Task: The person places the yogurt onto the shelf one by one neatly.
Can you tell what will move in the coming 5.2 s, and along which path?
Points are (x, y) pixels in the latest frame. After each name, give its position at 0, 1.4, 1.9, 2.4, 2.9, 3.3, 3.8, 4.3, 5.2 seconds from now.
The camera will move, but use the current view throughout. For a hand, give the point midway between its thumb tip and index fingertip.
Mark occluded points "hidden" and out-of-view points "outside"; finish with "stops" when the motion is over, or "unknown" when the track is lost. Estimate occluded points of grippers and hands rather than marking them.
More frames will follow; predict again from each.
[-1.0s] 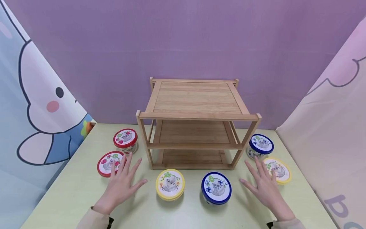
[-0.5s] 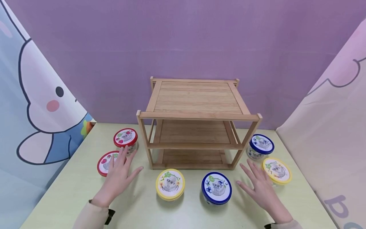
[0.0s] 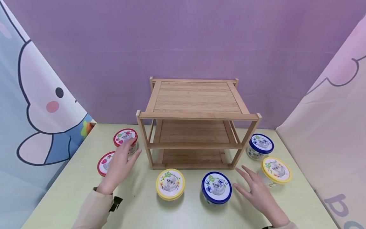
yogurt tub with blue lid: (216, 190) (216, 190) (216, 189) (215, 186) (215, 185) (215, 185) (215, 186) (214, 185) (213, 176)
left hand: (137, 144) (139, 130) stops
right hand: (235, 177) (217, 189) (216, 192) (214, 188) (213, 186) (213, 187) (214, 188) (212, 187) (213, 177)

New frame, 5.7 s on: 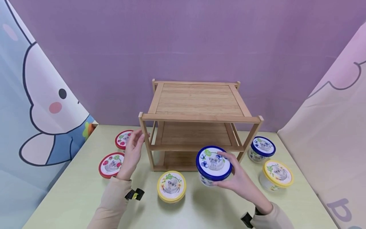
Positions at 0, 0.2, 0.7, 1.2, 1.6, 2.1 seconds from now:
yogurt tub with blue lid: (213, 167) (211, 164) (205, 151) (198, 138) (189, 125) (178, 108)
right hand: (215, 168) (213, 164) (208, 151) (201, 134) (192, 120) (182, 101)

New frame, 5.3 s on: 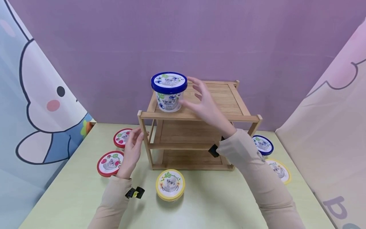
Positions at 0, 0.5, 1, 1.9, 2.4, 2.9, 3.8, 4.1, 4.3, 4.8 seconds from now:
right hand: (183, 89) (186, 101) (183, 130) (176, 160) (175, 172) (174, 179) (169, 189) (170, 189) (171, 188) (173, 186)

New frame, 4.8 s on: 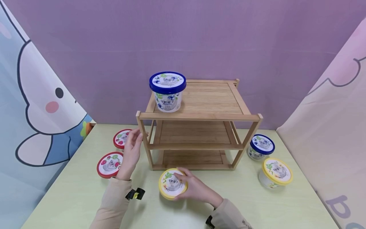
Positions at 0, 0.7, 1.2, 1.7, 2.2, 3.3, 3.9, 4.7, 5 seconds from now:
yogurt tub with yellow lid: (173, 185) (174, 184) (174, 184) (174, 185) (174, 184) (177, 181) (185, 175) (204, 155) (210, 147)
right hand: (173, 187) (174, 186) (173, 186) (173, 187) (172, 188) (176, 184) (185, 176) (207, 156) (214, 147)

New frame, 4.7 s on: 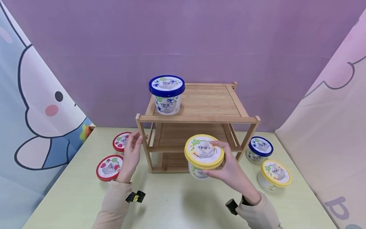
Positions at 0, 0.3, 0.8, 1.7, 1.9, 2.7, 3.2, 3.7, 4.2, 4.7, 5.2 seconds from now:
yogurt tub with yellow lid: (203, 157) (209, 149) (218, 136) (228, 112) (229, 107) (229, 97) stops
right hand: (206, 158) (213, 149) (222, 134) (233, 106) (234, 100) (232, 89) (233, 89) (234, 89) (238, 88) (247, 92) (258, 104)

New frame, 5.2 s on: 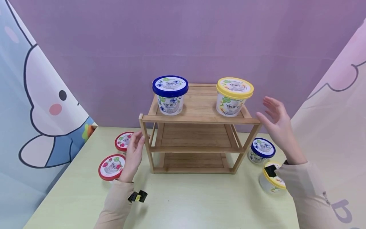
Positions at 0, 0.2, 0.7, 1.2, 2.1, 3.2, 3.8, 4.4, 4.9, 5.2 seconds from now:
right hand: (261, 105) (265, 113) (269, 131) (270, 145) (276, 164) (274, 176) stops

